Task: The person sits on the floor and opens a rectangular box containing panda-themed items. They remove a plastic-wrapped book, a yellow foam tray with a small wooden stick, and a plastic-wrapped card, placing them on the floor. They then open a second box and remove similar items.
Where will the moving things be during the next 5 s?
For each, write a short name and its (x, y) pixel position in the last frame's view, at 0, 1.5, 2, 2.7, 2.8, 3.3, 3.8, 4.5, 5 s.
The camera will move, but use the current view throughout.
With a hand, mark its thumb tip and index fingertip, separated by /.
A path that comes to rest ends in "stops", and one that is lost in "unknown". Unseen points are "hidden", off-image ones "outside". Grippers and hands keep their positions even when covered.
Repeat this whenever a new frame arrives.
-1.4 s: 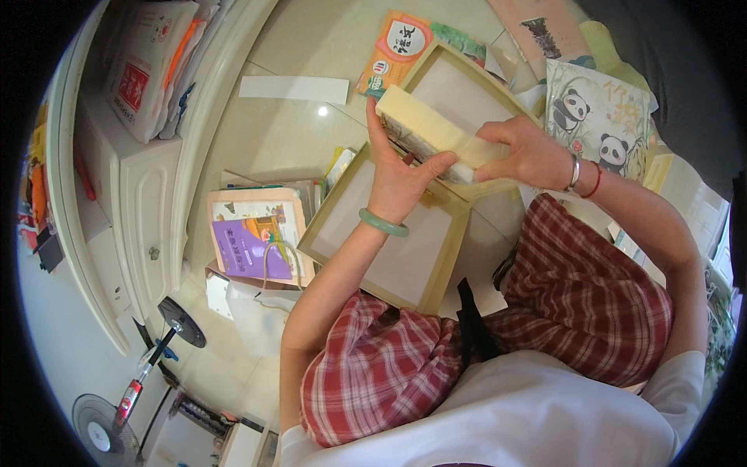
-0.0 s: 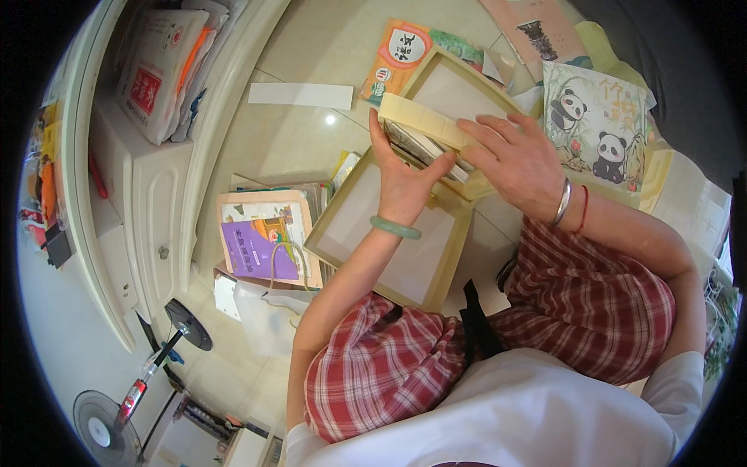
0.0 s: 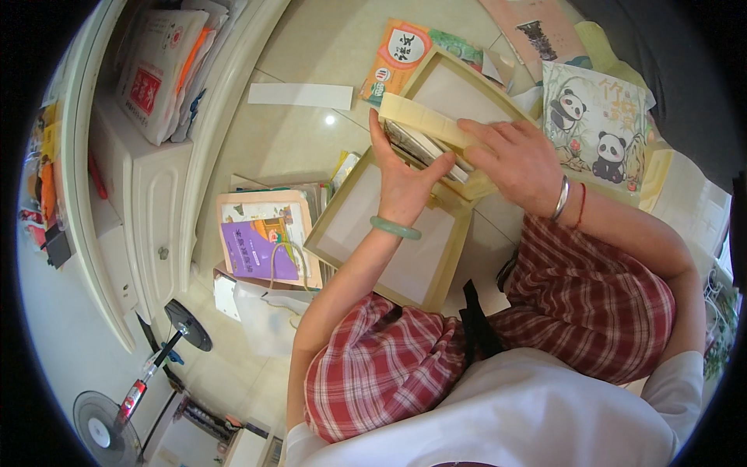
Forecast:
yellow molded insert tray: (449, 140) (455, 116) (463, 119) (467, 122) (469, 126) (435, 147) (430, 104) (416, 108) (414, 107)
panda notebook with black title: (426, 152) (438, 142) (442, 146) (442, 154) (440, 158) (466, 78) (465, 201) (468, 181) (464, 185)
left hand: (452, 157)/(374, 113) (398, 94)/(401, 100) (395, 103)/(390, 113) (389, 110)/(388, 136) (392, 111)/(392, 136) (342, 98)/(352, 103) (460, 178)/(456, 164) (459, 175)/(454, 151) (460, 177)/(456, 150)
right hand: (490, 165)/(475, 151) (469, 136)/(475, 123) (471, 142)/(478, 127) (465, 171)/(462, 140) (464, 175)/(456, 144) (520, 56)/(511, 39) (484, 140)/(479, 139) (481, 103)/(471, 108) (479, 119)/(468, 112)

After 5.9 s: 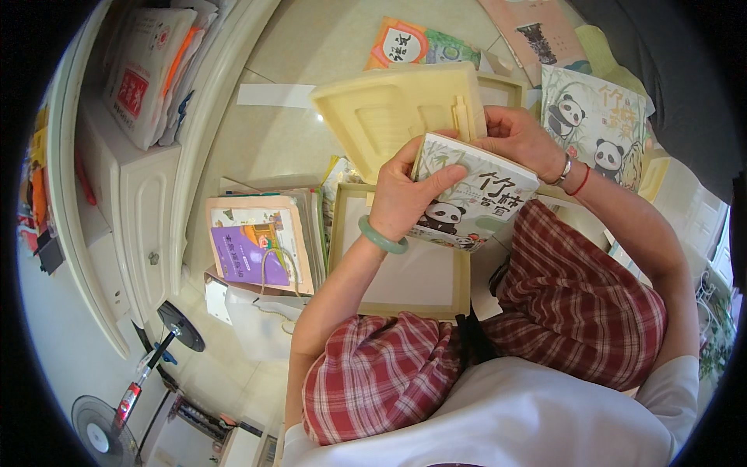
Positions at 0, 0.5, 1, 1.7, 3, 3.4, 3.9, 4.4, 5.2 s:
yellow molded insert tray: (400, 117) (405, 122) (400, 125) (463, 122) stops
panda notebook with black title: (469, 195) (475, 203) (472, 205) (458, 216) (430, 185) (428, 174) (432, 180) (404, 199) (404, 198)
cream bamboo-shaped pen: (461, 117) (449, 130) hidden hidden (476, 150) (458, 163) (451, 170) (434, 175) (443, 181)
left hand: (464, 170)/(453, 139) (471, 187)/(440, 134) (468, 187)/(448, 158) (440, 203)/(428, 171) (411, 184)/(408, 157) (419, 185)/(419, 163) (425, 190)/(424, 173) (391, 210)/(378, 199) (384, 209)/(377, 201)
right hand: (470, 147)/(459, 132) (460, 161)/(451, 135) (464, 164)/(455, 143) (533, 106)/(538, 78) (483, 150)/(462, 161) (459, 173)/(447, 175) (451, 185)/(446, 187) (436, 189)/(428, 183) (444, 197)/(439, 187)

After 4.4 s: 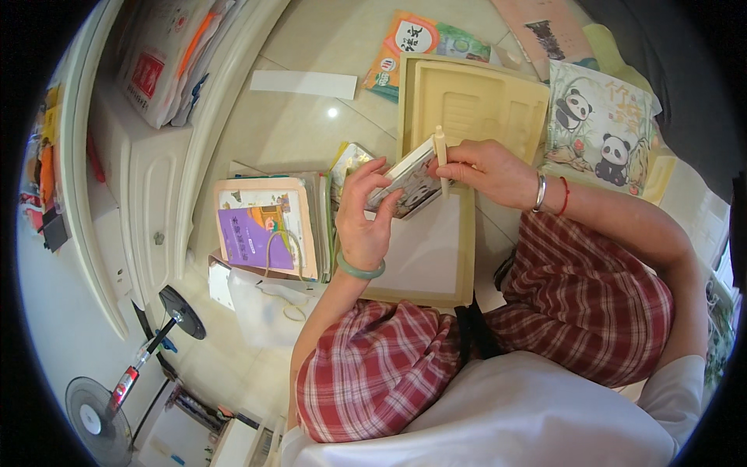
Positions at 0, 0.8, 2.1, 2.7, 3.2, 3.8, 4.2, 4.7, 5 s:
panda notebook with black title: (411, 181) (410, 181) (400, 188) (434, 174) (433, 162) (440, 175) (394, 195) (384, 236) (427, 248)
plastic-wrapped panda notebook with green clasp: (351, 163) (351, 163) (351, 163) (351, 163) (351, 163) (351, 163) (351, 163) (351, 163) (371, 186)
cream bamboo-shaped pen: (441, 159) (449, 165) (468, 140) (447, 150) (428, 159) (439, 175) (471, 132) (372, 133) (373, 144)
olive box lid with white interior: (411, 242) (411, 242) (411, 242) (411, 242) (411, 242) (411, 242) (411, 242) (411, 242) (457, 246)
left hand: (398, 192)/(384, 180) (391, 193)/(383, 184) (367, 201)/(352, 186) (429, 192)/(419, 168) (425, 167)/(426, 155) (438, 178)/(440, 171) (386, 198)/(386, 195) (380, 244)/(365, 229) (413, 264)/(406, 235)
right hand: (442, 171)/(435, 167) (450, 180)/(445, 171) (466, 156)/(466, 164) (454, 159)/(448, 147) (442, 174)/(456, 165) (448, 202)/(466, 188) (472, 153)/(475, 152) (372, 154)/(385, 149) (365, 173)/(385, 155)

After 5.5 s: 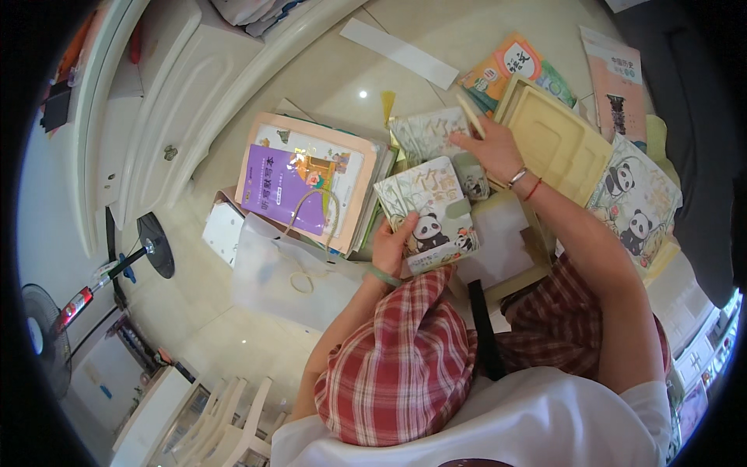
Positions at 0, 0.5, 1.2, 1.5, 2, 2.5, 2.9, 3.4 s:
panda notebook with black title: (427, 216) (416, 180) (449, 187) (507, 169) (573, 141) (596, 122) (527, 78) (120, 36)
plastic-wrapped panda notebook with green clasp: (438, 146) (488, 127) (464, 181) (507, 156) (589, 130) (644, 105) (660, 100) hidden
cream bamboo-shaped pen: (472, 117) (513, 66) hidden hidden hidden hidden hidden hidden
cream bamboo-shaped pen: (407, 197) (407, 197) (407, 197) (407, 197) (417, 176) (494, 126) (461, 70) hidden
left hand: (412, 215)/(412, 209) (368, 172)/(396, 159) (424, 179)/(434, 165) (409, 207)/(405, 193) (423, 175)/(416, 165) (503, 121)/(491, 91) (534, 86)/(499, 61) unknown
right hand: (451, 135)/(472, 138) (501, 84)/(500, 96) (488, 162)/(476, 148) (528, 143)/(525, 135) (604, 117)/(593, 122) (643, 118)/(627, 108) (627, 101)/(582, 63) unknown

